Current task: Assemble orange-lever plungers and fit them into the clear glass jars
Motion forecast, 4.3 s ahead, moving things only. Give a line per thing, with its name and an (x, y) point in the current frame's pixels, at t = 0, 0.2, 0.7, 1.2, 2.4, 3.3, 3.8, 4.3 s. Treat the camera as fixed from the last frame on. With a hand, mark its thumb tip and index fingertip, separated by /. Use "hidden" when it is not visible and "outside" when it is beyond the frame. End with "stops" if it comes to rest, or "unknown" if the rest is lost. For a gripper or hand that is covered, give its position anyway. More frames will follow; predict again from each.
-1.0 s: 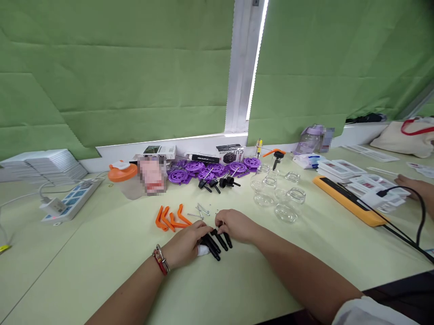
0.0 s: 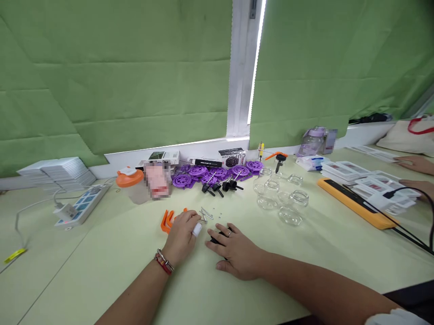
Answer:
bunch of black plastic tubes: (216, 238) (226, 230) hidden hidden (238, 205) stops
bunch of orange levers: (167, 220) (184, 215) (180, 219) (181, 218) (179, 222) (171, 223) stops
black plunger head with metal rod: (226, 187) (226, 187) (226, 187) (226, 187) (226, 187) (225, 188) (156, 213) (156, 212)
left hand: (196, 226)/(204, 219) (191, 223)/(194, 211) (191, 225)/(190, 213) (191, 226)/(191, 212) (168, 207)/(166, 194) (163, 206)/(161, 196) (163, 203)/(160, 206) (164, 204)/(161, 204)
right hand: (216, 268)/(206, 243) (228, 251)/(218, 230) (232, 213)/(230, 200) (232, 214)/(230, 200) (240, 199)/(240, 186) (227, 184)/(226, 188) (188, 218)/(188, 222) (190, 222)/(192, 225)

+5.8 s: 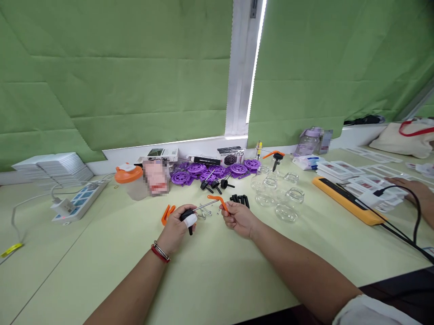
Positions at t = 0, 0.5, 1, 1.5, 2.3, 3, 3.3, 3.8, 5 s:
black plunger head with metal rod: (188, 216) (191, 215) (200, 212) (204, 215) (204, 220) (182, 205) (184, 207) (184, 207) (203, 221)
orange bent lever: (219, 200) (220, 199) (219, 204) (213, 208) (210, 211) (192, 196) (193, 198) (191, 200) (200, 212)
left hand: (197, 217)/(197, 208) (201, 218)/(196, 207) (213, 216)/(206, 208) (217, 219)/(210, 209) (198, 203)/(210, 205) (180, 195)/(186, 194) (181, 197)/(187, 196) (181, 197)/(187, 196) (202, 207)/(207, 216)
right hand: (223, 206)/(222, 207) (223, 208)/(222, 209) (222, 207)/(220, 213) (219, 212)/(221, 218) (217, 212)/(219, 218) (217, 215)/(214, 214) (207, 221)/(205, 220) (203, 219)/(205, 222) (201, 205)/(199, 208)

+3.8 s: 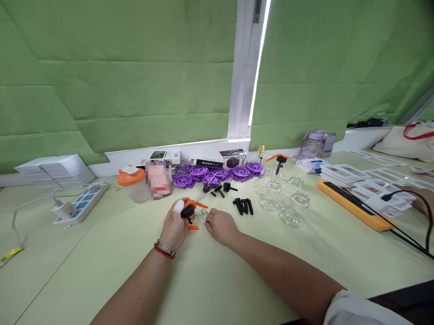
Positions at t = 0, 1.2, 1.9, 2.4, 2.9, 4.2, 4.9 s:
black plunger head with metal rod: (188, 211) (208, 226) (211, 224) (209, 224) (199, 211) stops
orange bent lever: (196, 204) (207, 219) (206, 220) (217, 215) (200, 201) stops
black plastic tube: (250, 206) (250, 206) (250, 206) (250, 206) (247, 203) (220, 219) (218, 221)
silver screw: (205, 219) (203, 212) (211, 236) (208, 237) (204, 219) (205, 217) hidden
left hand: (185, 200)/(190, 200) (207, 212)/(212, 221) (205, 213)/(215, 214) (208, 215)/(215, 216) (196, 205)/(201, 204) (197, 206)/(202, 205) (205, 218)/(204, 210)
right hand: (207, 224)/(208, 226) (205, 209)/(203, 212) (211, 229)/(203, 225) (209, 235)/(203, 219) (244, 200)/(242, 202) (222, 222)/(218, 222) (218, 224)/(210, 222)

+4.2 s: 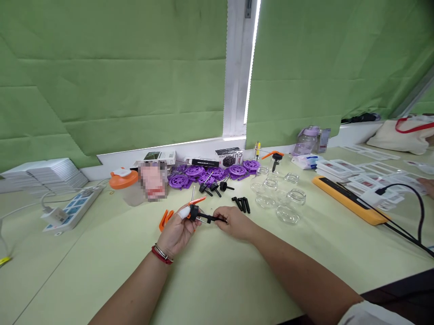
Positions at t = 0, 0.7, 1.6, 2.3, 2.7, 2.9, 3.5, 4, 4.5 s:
black plunger head with metal rod: (194, 212) (191, 213) (195, 214) (199, 210) (200, 210) (201, 211) (201, 217) (204, 232) (204, 240)
orange bent lever: (197, 201) (197, 204) (197, 205) hidden hidden hidden hidden (189, 247) (188, 249)
black plastic tube: (216, 219) (214, 222) (208, 224) (206, 226) (213, 232) (213, 232) (211, 233) hidden hidden
left hand: (192, 207)/(197, 206) (201, 220)/(199, 211) (201, 223)/(198, 203) (216, 241)/(199, 198) (220, 245)/(200, 198) (219, 244)/(201, 199) (218, 242)/(204, 205) (205, 233)/(206, 219) (203, 227)/(207, 228)
right hand: (218, 222)/(214, 222) (214, 225)/(206, 224) (214, 230)/(201, 220) (208, 230)/(203, 222) (209, 226)/(205, 222) (209, 227)/(205, 222) (209, 227)/(207, 220) (219, 214)/(215, 211) (219, 219)/(218, 220)

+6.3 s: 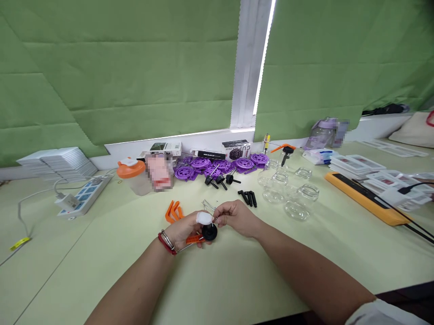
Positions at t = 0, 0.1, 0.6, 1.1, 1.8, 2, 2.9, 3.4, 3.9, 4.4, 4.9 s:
right hand: (214, 222)/(213, 221) (214, 226)/(212, 225) (212, 230)/(210, 228) (211, 232)/(209, 229) (211, 236)/(212, 231) (210, 236)/(210, 230) (209, 241)/(212, 231) (209, 244)/(215, 233) (210, 241)/(212, 235) (213, 232)/(210, 231) (212, 236)/(212, 230)

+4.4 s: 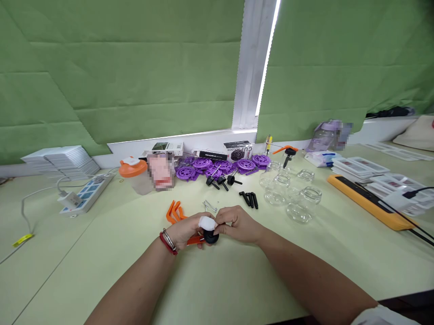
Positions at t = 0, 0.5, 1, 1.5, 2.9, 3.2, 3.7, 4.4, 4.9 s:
left hand: (216, 225)/(217, 228) (216, 226)/(219, 227) (215, 225)/(220, 226) (216, 223)/(221, 223) (213, 223)/(222, 220) stops
right hand: (214, 233)/(210, 232) (213, 237)/(213, 230) (216, 236)/(219, 231) (216, 235)/(218, 230) (215, 235)/(214, 229) stops

